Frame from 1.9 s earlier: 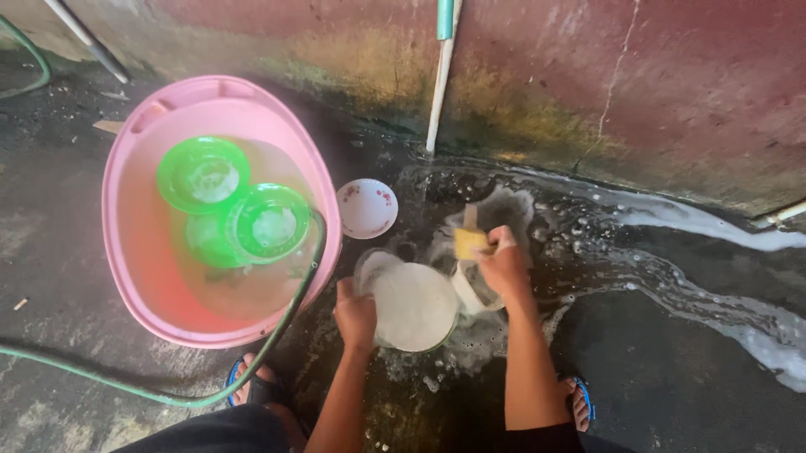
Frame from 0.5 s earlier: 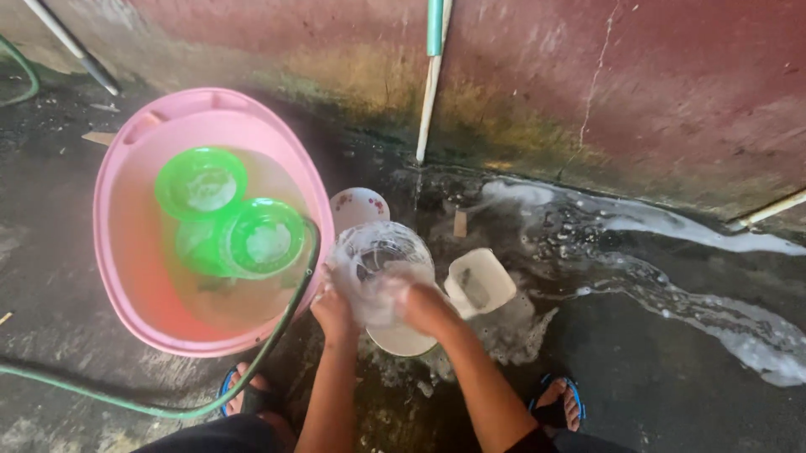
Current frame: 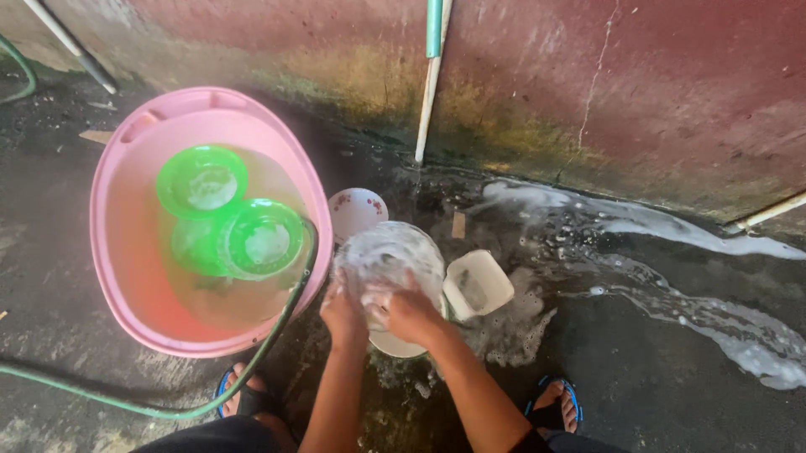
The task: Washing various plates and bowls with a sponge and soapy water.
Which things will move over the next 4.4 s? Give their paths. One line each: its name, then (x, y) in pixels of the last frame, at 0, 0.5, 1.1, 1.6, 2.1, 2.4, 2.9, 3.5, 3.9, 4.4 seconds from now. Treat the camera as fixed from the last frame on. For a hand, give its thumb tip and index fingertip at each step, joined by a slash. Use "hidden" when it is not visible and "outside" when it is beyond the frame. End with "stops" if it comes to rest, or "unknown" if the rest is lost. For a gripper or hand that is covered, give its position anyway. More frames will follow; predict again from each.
yellow sponge: (382, 299) (463, 253) (467, 251) (392, 267) (386, 265) (429, 247) (454, 255) (374, 274) (380, 273) (455, 249)
clear glass plate: (389, 268) (413, 265) (415, 265) (402, 271) (406, 275) (407, 285) (408, 281) (393, 271) (398, 272) (404, 266)
left hand: (339, 273)/(349, 279) (389, 279)/(381, 275) (356, 269)/(386, 256) (353, 256)/(374, 263) (366, 260)/(384, 269) (374, 264)/(384, 288) (364, 252)/(376, 267) (345, 266)/(365, 263) (352, 262)/(374, 270) (336, 265)/(368, 277)
right hand: (372, 305)/(367, 299) (475, 238)/(454, 223) (480, 236)/(462, 243) (388, 260)/(391, 225) (388, 253)/(382, 226) (430, 225)/(424, 229) (460, 233)/(454, 240) (369, 264)/(361, 247) (380, 268)/(369, 233) (459, 227)/(451, 234)

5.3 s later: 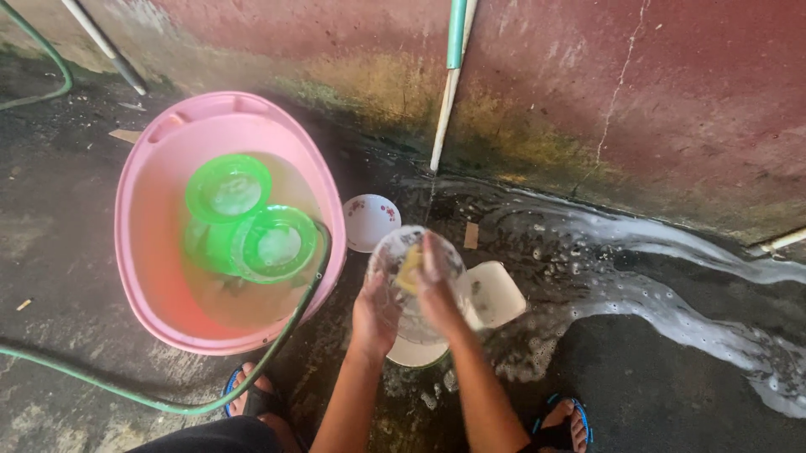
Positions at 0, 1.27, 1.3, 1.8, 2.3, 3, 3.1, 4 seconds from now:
yellow sponge: (411, 269) (400, 308) (409, 309) (366, 304) (420, 274) (451, 275) (460, 277) hidden
clear glass plate: (416, 277) (403, 271) (404, 269) (385, 273) (280, 278) (229, 313) (236, 305) hidden
left hand: (381, 273)/(384, 249) (357, 266)/(367, 240) (355, 266)/(366, 240) (335, 267)/(343, 249) (245, 300)/(249, 281) (236, 311)/(214, 315) (236, 306)/(229, 301) (389, 331)/(361, 314)
right hand: (416, 261)/(425, 230) (401, 294)/(398, 292) (406, 299)/(402, 296) (372, 302)/(365, 293) (427, 273)/(426, 262) (459, 273)/(462, 261) (465, 272)/(469, 261) (474, 287)/(479, 279)

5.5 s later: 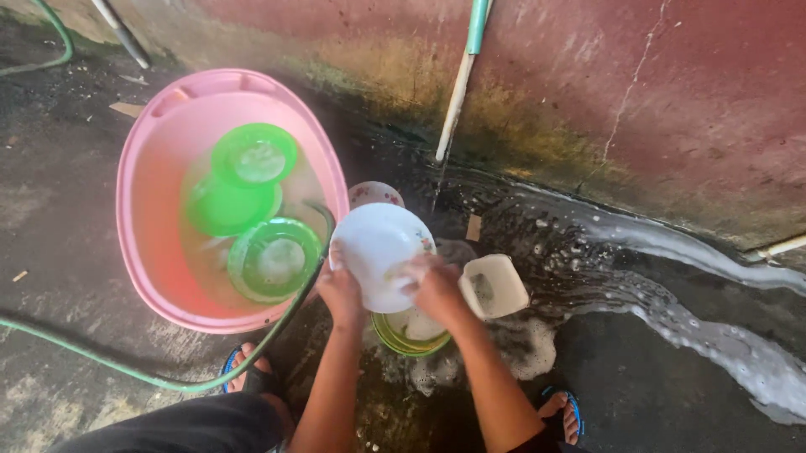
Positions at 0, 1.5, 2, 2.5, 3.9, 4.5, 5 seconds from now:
yellow sponge: (403, 273) (487, 252) (414, 237) (389, 254) (480, 279) stops
white floral bowl: (382, 257) (424, 254) (417, 288) (365, 246) (272, 249) stops
amber glass plate: (411, 327) (411, 327) (411, 327) (411, 327) (411, 327) (411, 327) (412, 297)
left hand: (337, 246)/(347, 242) (373, 251)/(397, 245) (391, 254)/(410, 275) (360, 231)/(355, 232) (385, 299)/(370, 284) (383, 326)/(360, 310) (375, 319)/(370, 317)
right hand: (400, 289)/(391, 275) (480, 239)/(490, 245) (406, 249)/(409, 224) (376, 262)/(379, 239) (474, 274)/(485, 268) (471, 291)/(483, 286) (477, 296)/(492, 290)

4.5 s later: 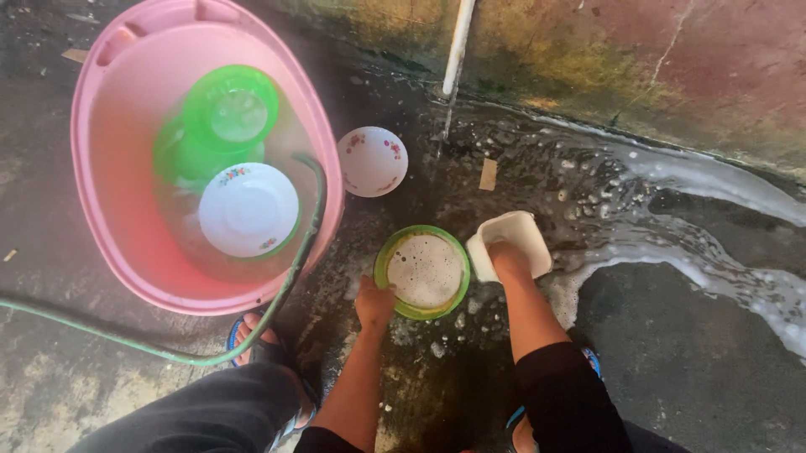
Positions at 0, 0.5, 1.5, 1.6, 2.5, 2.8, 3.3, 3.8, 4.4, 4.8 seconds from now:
yellow sponge: (496, 234) (495, 234) (527, 232) (525, 228) (434, 200) (395, 255) (488, 210) (512, 189) (507, 204) (412, 229)
amber glass plate: (423, 271) (422, 271) (428, 254) (428, 256) (427, 253) (414, 247) (426, 236) (472, 250) (440, 236) (431, 254)
left hand: (392, 284)/(368, 270) (384, 277)/(379, 275) (390, 244)/(389, 219) (391, 240)/(389, 218) (381, 221)/(391, 216) (359, 220)/(366, 218) (388, 226)/(381, 220) (439, 256)/(456, 252) (370, 210)/(401, 211) (381, 210)/(401, 208)
right hand: (487, 245)/(500, 238) (494, 250)/(509, 242) (530, 218)/(535, 216) (523, 217)/(542, 208) (438, 216)/(453, 167) (388, 262)/(382, 219) (505, 197)/(488, 191) (528, 187)/(514, 181) (507, 205)/(519, 185) (400, 233)/(404, 184)

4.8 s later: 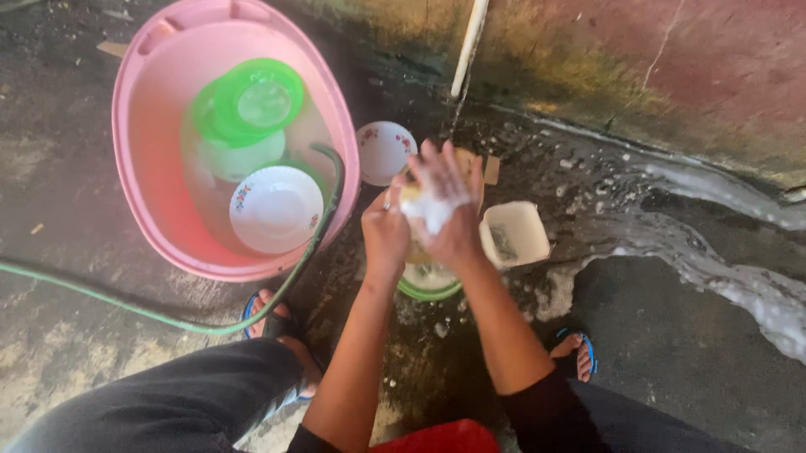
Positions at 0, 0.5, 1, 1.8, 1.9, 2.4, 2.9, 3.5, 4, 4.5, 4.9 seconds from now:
yellow sponge: (419, 201) (474, 206) (480, 197) (493, 190) (502, 190) (531, 190) (441, 191) (421, 203) (447, 211) (486, 237) (502, 242)
amber glass plate: (438, 211) (431, 191) (427, 221) (438, 204) (440, 203) (460, 215) (456, 215) (444, 231) (310, 194) (289, 179) (283, 151)
left hand: (392, 185)/(409, 187) (371, 186)/(397, 197) (374, 187)/(394, 190) (379, 197)/(408, 205) (363, 202)/(401, 203) (408, 220)/(430, 203) (414, 197)/(417, 174) (398, 204)/(401, 193) (279, 208)/(297, 194) (280, 202)/(263, 205) (383, 222)/(388, 208)
right hand: (408, 206)/(413, 159) (488, 186)/(494, 188) (482, 184)/(480, 183) (501, 173)/(493, 171) (513, 174)/(504, 171) (536, 173)/(526, 167) (436, 213)/(448, 168) (423, 213)/(441, 155) (447, 203)/(441, 182) (488, 216)/(489, 203) (510, 230)/(525, 219)

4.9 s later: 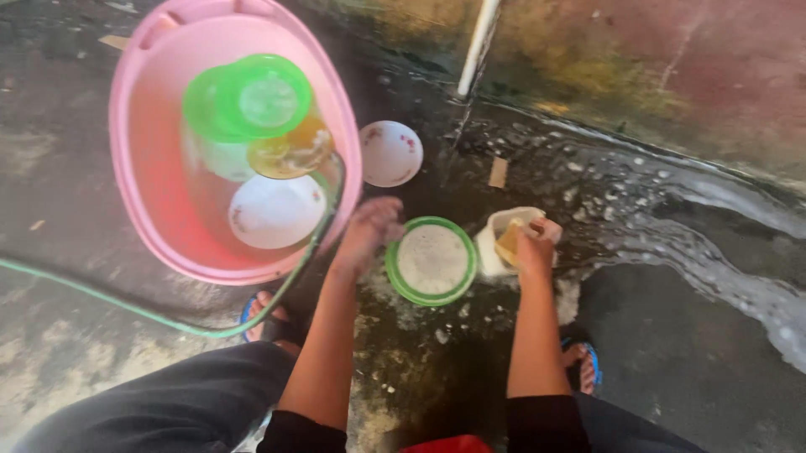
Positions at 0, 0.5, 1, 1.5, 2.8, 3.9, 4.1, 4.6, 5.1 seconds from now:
yellow sponge: (511, 242) (500, 232) (502, 235) (503, 231) (405, 214) (517, 178) (515, 177) (478, 197) (479, 177)
bluish-gray glass plate: (432, 259) (432, 259) (432, 259) (429, 255) (415, 189) (470, 226) (467, 226) (430, 192) (438, 207)
left hand: (390, 218)/(395, 204) (407, 274)/(374, 254) (398, 269)/(377, 259) (397, 267)/(370, 250) (358, 185)/(376, 186) (441, 221)/(441, 218) (435, 222)/(452, 219) (383, 183)/(405, 188) (407, 188)/(425, 197)
right hand: (519, 229)/(536, 218) (497, 247)/(503, 241) (499, 249)/(506, 249) (501, 238)/(512, 246) (414, 230)/(404, 215) (535, 171)/(506, 156) (522, 168)/(505, 167) (467, 194)/(478, 169) (467, 183)/(480, 161)

